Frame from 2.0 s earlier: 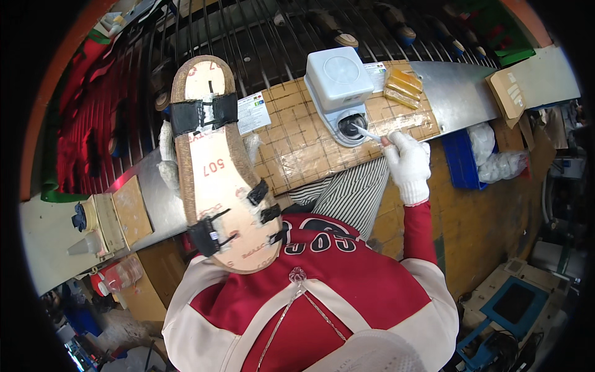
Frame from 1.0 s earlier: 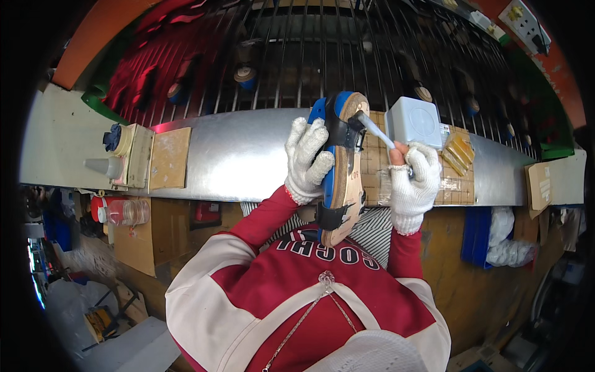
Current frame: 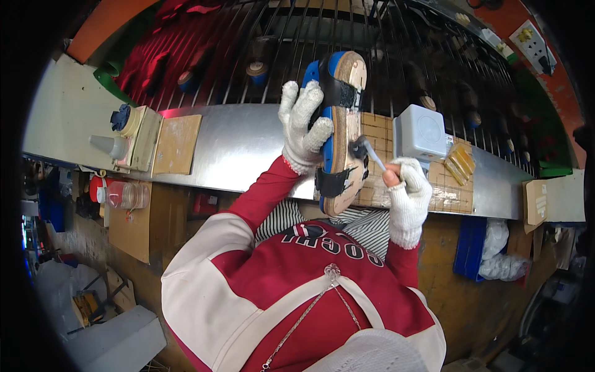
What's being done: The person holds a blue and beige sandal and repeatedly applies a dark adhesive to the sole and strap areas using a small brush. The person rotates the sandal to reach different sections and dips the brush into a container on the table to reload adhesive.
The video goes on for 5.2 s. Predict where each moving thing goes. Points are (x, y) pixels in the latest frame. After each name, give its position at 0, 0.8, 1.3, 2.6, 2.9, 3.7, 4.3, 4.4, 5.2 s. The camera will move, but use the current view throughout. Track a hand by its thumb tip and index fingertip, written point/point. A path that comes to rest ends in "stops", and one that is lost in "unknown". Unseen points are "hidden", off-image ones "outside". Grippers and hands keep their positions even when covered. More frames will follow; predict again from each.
small white-handled glue brush: (374, 156) (371, 128) (367, 165) (372, 155) (376, 152) (378, 144) (380, 112) (380, 108) (418, 176)
black-strapped beige sandal on blue last: (340, 133) (337, 135) (337, 128) (339, 127) (343, 123) (346, 123) (352, 116) (354, 122) (351, 161)
left hand: (347, 133)/(334, 120) (337, 129)/(336, 125) (343, 123)/(335, 102) (335, 113)/(332, 85) (337, 110)/(331, 78) (342, 118)/(333, 76) (357, 166)/(357, 125) (358, 178)/(364, 138) (340, 162)/(352, 146)
right hand: (383, 171)/(384, 166) (384, 147)/(393, 138) (377, 176)/(384, 166) (382, 164)/(386, 158) (384, 171)/(385, 166) (385, 159)/(391, 151) (386, 126)/(391, 116) (386, 122)/(390, 111) (423, 188)/(425, 185)

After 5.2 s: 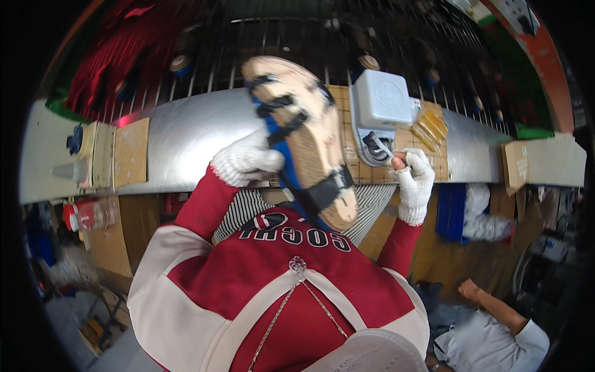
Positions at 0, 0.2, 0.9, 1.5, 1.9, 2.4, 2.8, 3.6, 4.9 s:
small white-handled glue brush: (383, 147) (390, 155) (369, 134) (327, 99) (323, 96) (333, 106) (344, 105) (323, 124) (313, 144)
black-strapped beige sandal on blue last: (302, 141) (274, 133) (309, 142) (292, 144) (288, 144) (289, 143) (297, 144) (286, 148) (272, 134)
left hand: (287, 147)/(304, 124) (227, 107)/(286, 102) (287, 115)/(304, 115) (290, 138)/(291, 119) (285, 137)/(286, 118) (282, 124)/(290, 116) (280, 117)/(296, 115) (271, 125)/(282, 120) (273, 113)/(274, 102)
right hand: (390, 160)/(393, 156) (401, 170)/(407, 172) (380, 154)/(388, 146) (343, 120)/(352, 111) (338, 110)/(345, 100) (349, 122)/(354, 112) (356, 124)/(361, 117) (339, 139)/(346, 129) (332, 150)/(335, 138)

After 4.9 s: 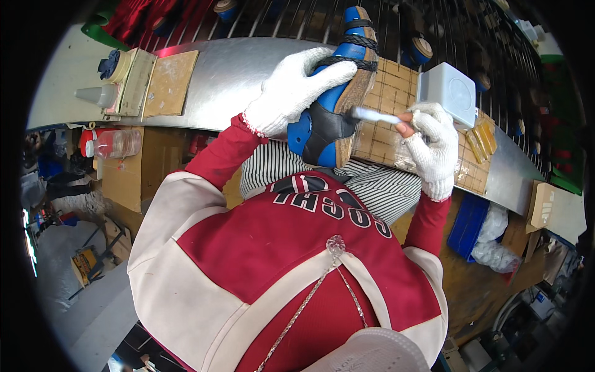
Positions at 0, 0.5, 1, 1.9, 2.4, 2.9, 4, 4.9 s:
small white-handled glue brush: (377, 116) (373, 115) (378, 114) (361, 127) (358, 118) (363, 128) (349, 101) (361, 55)
black-strapped beige sandal on blue last: (338, 93) (334, 94) (339, 99) (310, 91) (308, 90) (312, 90) (314, 98) (304, 75)
left hand: (348, 71)/(346, 62) (345, 73)/(338, 61) (328, 70)/(340, 66) (310, 71)/(305, 62) (311, 70)/(302, 61) (306, 62)/(307, 58) (332, 106)/(342, 89) (284, 53)/(317, 55)
right hand: (396, 128)/(401, 117) (394, 131)/(399, 121) (391, 127)/(391, 124) (377, 144)/(382, 138) (375, 133)/(380, 123) (382, 143)/(387, 134) (366, 112)/(368, 98) (386, 76)/(394, 74)

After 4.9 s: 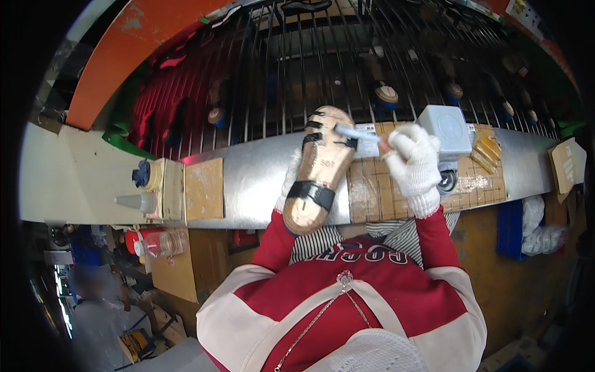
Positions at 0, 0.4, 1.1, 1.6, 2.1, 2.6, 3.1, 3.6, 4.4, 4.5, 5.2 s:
small white-handled glue brush: (359, 135) (376, 83) (393, 61) (460, 186) (451, 187) (454, 176) (423, 157) (420, 147) (418, 173) (419, 174) (419, 156)
black-strapped beige sandal on blue last: (320, 167) (281, 99) (271, 90) stops
black-strapped beige sandal on blue last: (379, 80) (379, 80) (374, 102) (342, 158) (342, 163) (402, 183) (395, 180) (384, 179) (383, 183) (383, 184) (385, 174)
left hand: (297, 151)/(324, 143) (276, 104)/(291, 102) (338, 102)/(362, 117) (325, 182)/(327, 128) (307, 174)/(333, 138) (404, 177)/(396, 150) (389, 181)/(388, 158) (379, 183)/(381, 162) (381, 179)/(379, 159) (381, 179)/(379, 158) (377, 170)/(386, 154)
right hand: (385, 146)/(390, 141) (376, 94)/(386, 96) (380, 89)/(403, 89) (464, 199)/(469, 198) (461, 201)/(465, 200) (464, 192)/(471, 190) (430, 175)/(433, 168) (432, 163)/(439, 154) (432, 180)/(437, 171) (432, 182)/(437, 172) (437, 171)/(445, 161)

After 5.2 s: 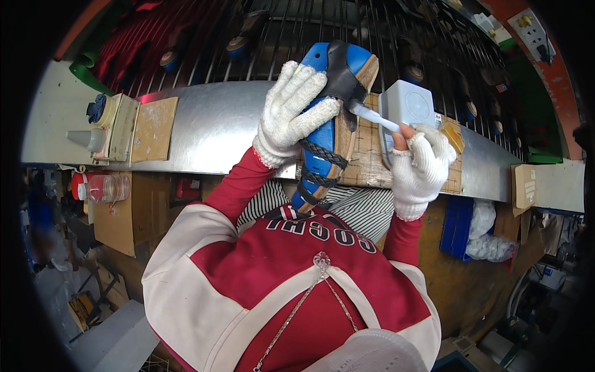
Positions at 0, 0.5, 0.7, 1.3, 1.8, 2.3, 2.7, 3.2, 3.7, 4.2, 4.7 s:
small white-handled glue brush: (376, 117) (367, 130) (365, 136) (359, 135) (346, 130) (344, 101) (329, 135) (328, 130) (335, 122) (335, 121) (318, 87)
black-strapped beige sandal on blue last: (335, 124) (330, 117) (326, 114) (314, 109) (300, 108) (303, 105) (289, 100) (289, 98) (294, 98) (302, 99) (299, 100)
left hand: (328, 123)/(340, 104) (323, 114)/(332, 92) (322, 111)/(326, 87) (320, 107)/(308, 77) (303, 103)/(295, 77) (308, 101)/(291, 71) (289, 91)/(271, 66) (285, 89)/(272, 65) (292, 91)/(279, 63) (301, 95)/(287, 66) (305, 147)/(311, 105)
right hand: (392, 136)/(403, 127) (380, 145)/(387, 137) (375, 151)/(382, 142) (365, 151)/(364, 149) (355, 151)/(361, 142) (353, 126)/(354, 123) (336, 156)/(338, 151) (340, 147)/(344, 140) (346, 145)/(352, 138) (344, 137)/(350, 127) (337, 99)/(341, 86)

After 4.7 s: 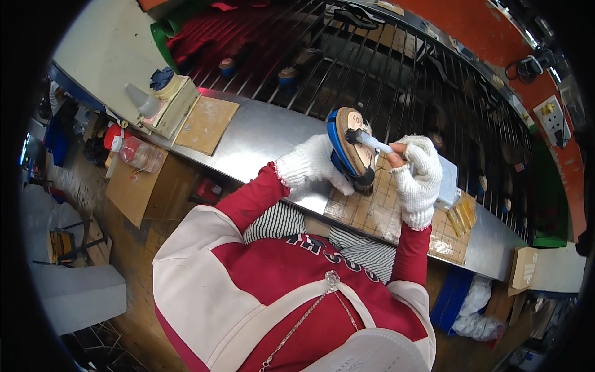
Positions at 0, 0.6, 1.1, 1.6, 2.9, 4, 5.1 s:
small white-handled glue brush: (374, 143) (369, 155) (395, 170) (432, 234) (415, 207) (391, 185) (388, 185)
black-strapped beige sandal on blue last: (351, 149) (345, 173) (345, 173) (348, 166) (378, 198) (362, 186) (361, 172)
left hand: (345, 190)/(360, 156) (329, 213)/(359, 184) (329, 207)/(363, 176) (324, 126)/(351, 136) (376, 182)/(382, 181) (361, 167)/(371, 169) (360, 148)/(369, 153)
right hand: (386, 158)/(392, 148) (384, 163)/(390, 154) (400, 179)/(403, 177) (432, 254)/(435, 250) (418, 225)/(425, 220) (401, 196)/(406, 189) (395, 201)/(403, 195)

